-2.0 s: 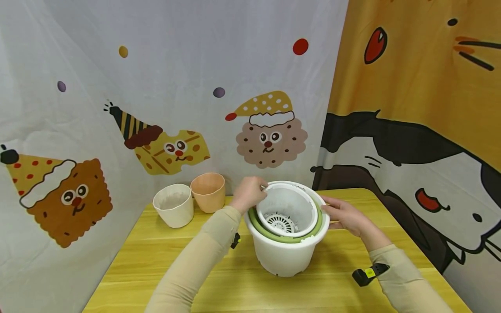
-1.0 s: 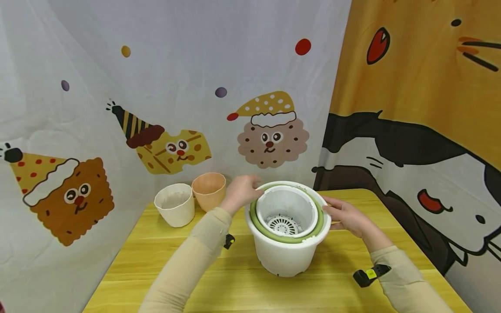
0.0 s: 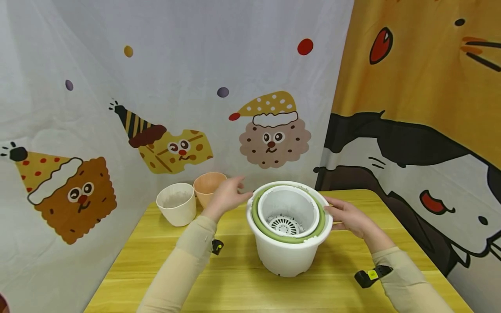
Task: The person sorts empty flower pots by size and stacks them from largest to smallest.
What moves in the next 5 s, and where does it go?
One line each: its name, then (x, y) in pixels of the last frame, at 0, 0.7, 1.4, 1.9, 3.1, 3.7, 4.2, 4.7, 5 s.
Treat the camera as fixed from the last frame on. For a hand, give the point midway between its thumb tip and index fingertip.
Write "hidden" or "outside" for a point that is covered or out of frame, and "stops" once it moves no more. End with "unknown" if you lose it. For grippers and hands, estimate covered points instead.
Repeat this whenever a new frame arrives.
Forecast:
left hand: (250, 185) (242, 192) (225, 198) (211, 201) (189, 197) (188, 201) (188, 202) (184, 208) (183, 211)

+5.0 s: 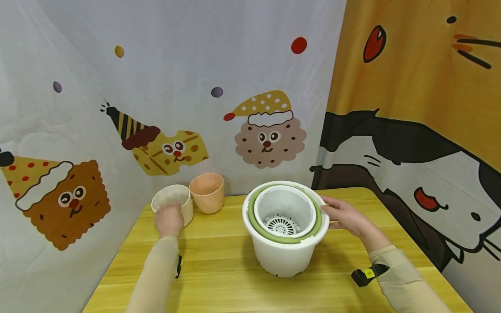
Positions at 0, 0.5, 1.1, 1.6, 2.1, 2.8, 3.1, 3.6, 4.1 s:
cream flower pot: (172, 206) (173, 208) (177, 212) (181, 215) (185, 214) (195, 203) (199, 197) (209, 187) (223, 177)
left hand: (179, 213) (179, 214) (179, 218) (180, 218) (183, 214) (191, 206) (195, 200) (204, 192) (216, 184)

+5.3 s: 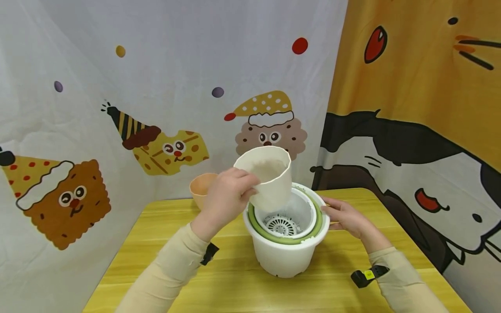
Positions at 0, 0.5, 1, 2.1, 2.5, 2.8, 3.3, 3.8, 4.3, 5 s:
cream flower pot: (265, 178) (279, 187) (283, 199) (286, 209) stops
left hand: (258, 188) (272, 197) (278, 208) (280, 221) (279, 224) (278, 225) (278, 223) (271, 218) (257, 207) (232, 201)

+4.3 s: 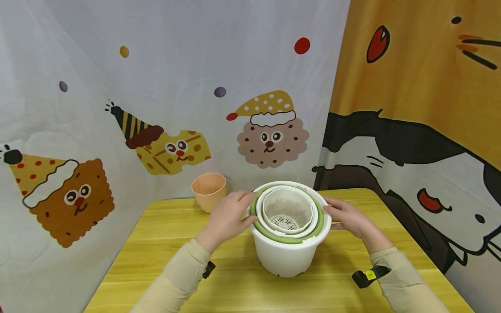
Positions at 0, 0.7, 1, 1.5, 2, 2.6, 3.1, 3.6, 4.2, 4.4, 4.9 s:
left hand: (259, 207) (234, 200) (228, 199) (221, 194) (220, 186) (219, 183) (218, 192) (221, 193) (218, 201) (217, 201) (215, 204)

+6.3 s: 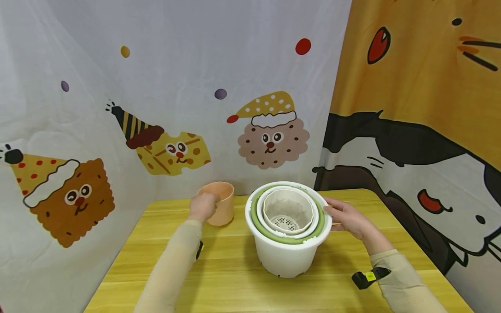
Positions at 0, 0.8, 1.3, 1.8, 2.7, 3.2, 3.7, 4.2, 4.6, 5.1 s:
peach flower pot: (218, 203) (222, 203) (224, 194) (227, 184) (234, 168) (248, 165) (270, 169) (286, 180) (291, 189) (293, 192)
left hand: (216, 207) (215, 203) (213, 196) (212, 188) (225, 175) (237, 174) (257, 177) (272, 188) (278, 197) (281, 202)

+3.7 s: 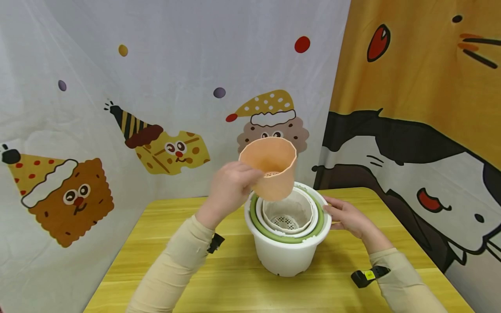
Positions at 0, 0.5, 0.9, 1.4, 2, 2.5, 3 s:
peach flower pot: (269, 169) (285, 179) (290, 188) (292, 192) (291, 200) stops
left hand: (256, 177) (271, 187) (278, 196) (280, 201) (279, 210) (280, 214) (283, 214)

